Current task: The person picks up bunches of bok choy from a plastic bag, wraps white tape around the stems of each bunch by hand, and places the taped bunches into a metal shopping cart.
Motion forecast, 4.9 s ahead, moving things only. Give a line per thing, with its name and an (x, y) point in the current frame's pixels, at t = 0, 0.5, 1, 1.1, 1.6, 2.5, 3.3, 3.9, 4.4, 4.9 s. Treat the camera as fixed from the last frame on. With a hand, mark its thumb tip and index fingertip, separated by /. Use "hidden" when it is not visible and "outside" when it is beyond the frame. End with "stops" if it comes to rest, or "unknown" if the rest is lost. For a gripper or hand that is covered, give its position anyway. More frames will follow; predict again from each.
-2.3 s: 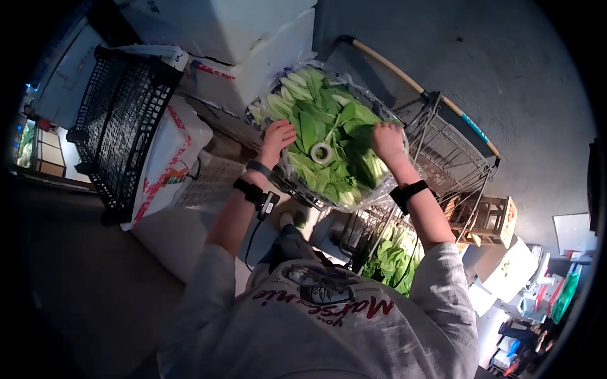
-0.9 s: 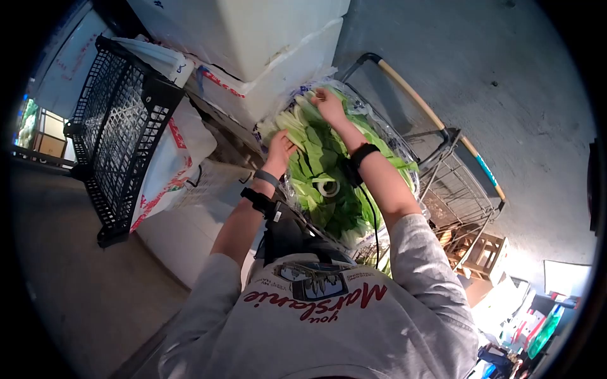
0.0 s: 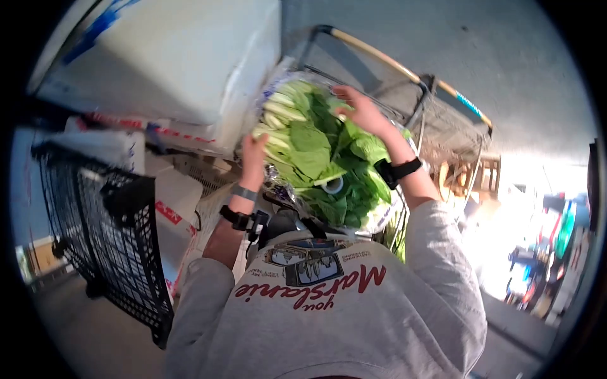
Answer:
bunch of bok choy: hidden hidden hidden hidden hidden (339, 165) (346, 180) (349, 185) (352, 189) (362, 189)
left hand: (268, 132)/(261, 130) (357, 176)/(357, 162) (400, 177)/(408, 157) (405, 180)/(418, 158) (347, 140)/(336, 136) (329, 133)/(330, 125) (350, 149)/(341, 139) (355, 157)/(347, 147) (355, 160)/(350, 141) (361, 159)/(340, 121)
right hand: (339, 110)/(339, 90) (404, 159)/(404, 151) (407, 166)/(409, 159) (406, 175)/(410, 164) (381, 147)/(382, 138) (359, 143)/(370, 126) (409, 170)/(409, 164) (407, 152)/(414, 145) (478, 185)/(485, 155) (358, 173)/(364, 127)

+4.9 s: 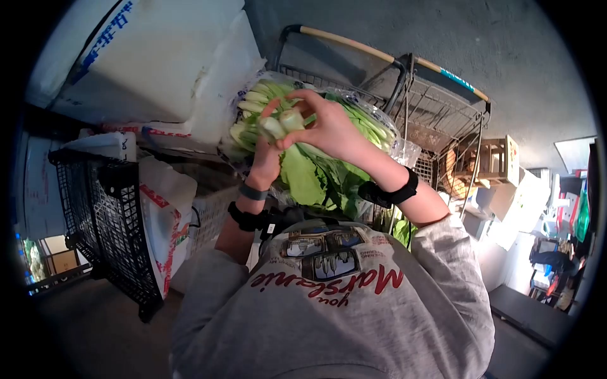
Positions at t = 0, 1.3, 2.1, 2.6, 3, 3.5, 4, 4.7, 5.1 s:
bunch of bok choy: (299, 156) (290, 147) (310, 153) (295, 150) (311, 156) (314, 158) (315, 161) (270, 161) (282, 172)
left hand: (286, 125)/(278, 99) (298, 134)/(295, 98) (311, 140)/(291, 102) (291, 131)/(270, 98) (309, 139)/(293, 103) (311, 141)/(296, 106) (310, 142)/(298, 107) (262, 150)/(246, 103) (287, 168)/(283, 123)
right hand: (285, 138)/(290, 97) (385, 121)/(387, 108) (351, 132)/(346, 120) (373, 170)/(386, 142) (373, 173)/(390, 150) (363, 169)/(374, 152) (382, 159)/(383, 150) (388, 149)/(388, 137) (346, 140)/(346, 113)

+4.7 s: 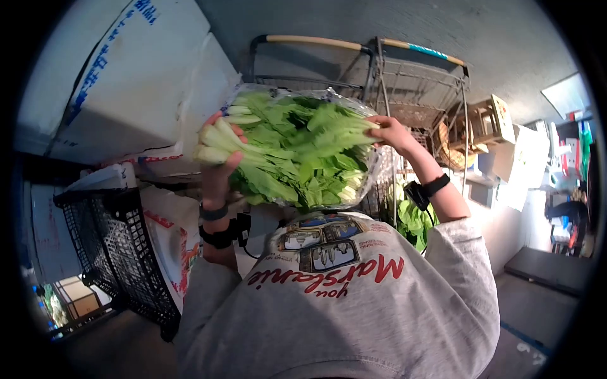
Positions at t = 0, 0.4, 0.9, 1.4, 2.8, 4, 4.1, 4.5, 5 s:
bunch of bok choy: (251, 158) (265, 166) (279, 154) (296, 147) (287, 173) (258, 180) (258, 177) (255, 174) (262, 165)
left hand: (241, 150)/(221, 112) (268, 162)/(257, 122) (289, 146)/(261, 114) (316, 148)/(257, 111) (288, 154)/(272, 138) (243, 163)/(246, 154) (244, 163)/(249, 154) (258, 162)/(224, 152) (253, 152)/(232, 143)
right hand: (368, 128)/(366, 118) (315, 123)/(309, 99) (279, 133)/(280, 109) (279, 150)/(293, 97) (275, 139)/(283, 130) (254, 163)/(255, 154) (259, 159)/(263, 149) (266, 159)/(256, 150) (252, 180)/(263, 139)

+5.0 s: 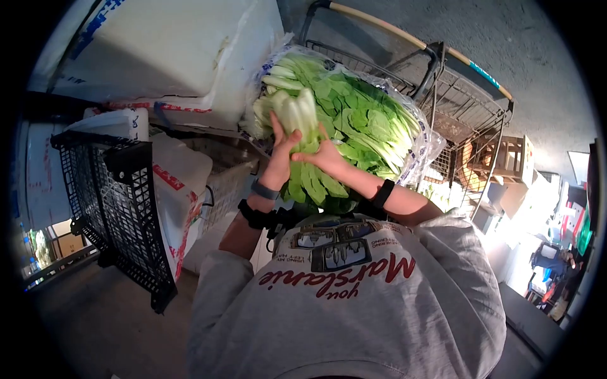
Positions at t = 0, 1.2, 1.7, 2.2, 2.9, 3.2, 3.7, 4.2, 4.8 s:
roll of white tape: hidden hidden hidden (362, 135) (383, 141) (380, 146) (383, 147) (393, 147) (398, 150)
bunch of bok choy: (303, 144) (310, 140) (251, 163) (272, 154) (302, 146) (303, 148) (307, 150) (318, 145) (321, 146)
left hand: (299, 128)/(272, 109) (311, 154)/(307, 139) (248, 183)/(244, 162) (267, 178)/(262, 159) (297, 167)/(297, 146) (296, 167)/(295, 154) (302, 166)/(299, 154) (308, 162)/(307, 151) (312, 162)/(311, 151)
right hand: (290, 159)/(309, 114) (344, 118)/(337, 110) (330, 160)/(329, 147) (374, 121)/(364, 111) (388, 136)/(383, 123) (381, 146)/(380, 135) (391, 134)/(382, 133) (402, 133)/(389, 135) (405, 155)/(394, 151)

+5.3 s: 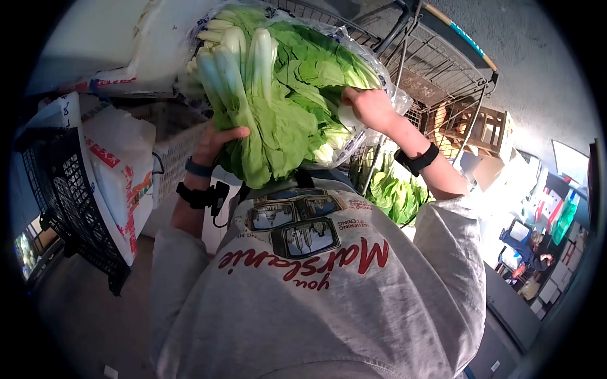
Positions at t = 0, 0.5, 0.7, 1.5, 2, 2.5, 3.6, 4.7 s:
roll of white tape: (349, 115) (350, 121) (347, 119) (355, 113) (352, 129) (351, 131) (359, 130) (351, 120)
bunch of bok choy: (254, 109) (256, 107) (256, 107) (254, 120) (261, 123) (271, 125) (282, 123) (286, 124)
left hand: (242, 127)/(245, 109) (247, 124)/(249, 104) (247, 126)/(247, 103) (246, 139)/(244, 113) (255, 141)/(253, 115) (267, 141)/(264, 116) (278, 142)/(271, 120) (281, 140)/(275, 119)
right hand: (353, 102)/(351, 98) (352, 114)/(349, 111) (350, 123)/(348, 112) (366, 96)/(363, 96) (367, 126)/(363, 118) (365, 132)/(357, 129) (362, 112)/(359, 109) (365, 109)/(363, 104)

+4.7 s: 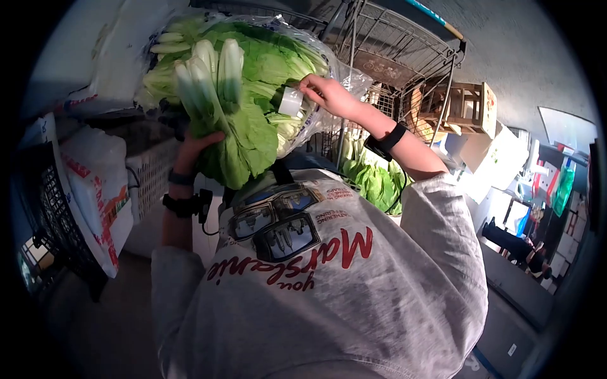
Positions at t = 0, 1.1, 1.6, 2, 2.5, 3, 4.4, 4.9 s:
roll of white tape: (291, 101) (283, 104) (250, 82) (201, 81) (196, 83) (212, 68) (230, 102) (229, 48)
bunch of bok choy: (226, 116) (206, 106) (200, 104) (205, 93) (205, 92) (211, 87) (205, 82) (204, 90)
left hand: (220, 132)/(217, 114) (197, 122)/(203, 100) (187, 131)/(198, 95) (207, 105)/(199, 72) (177, 89)/(204, 72) (215, 91)/(215, 59) (201, 84)/(214, 69) (188, 94)/(211, 77)
right hand: (304, 88)/(303, 84) (286, 87)/(283, 87) (244, 79)/(242, 77) (190, 89)/(200, 61) (182, 90)/(193, 64) (200, 64)/(214, 49) (203, 80)/(219, 74) (190, 31)/(204, 17)

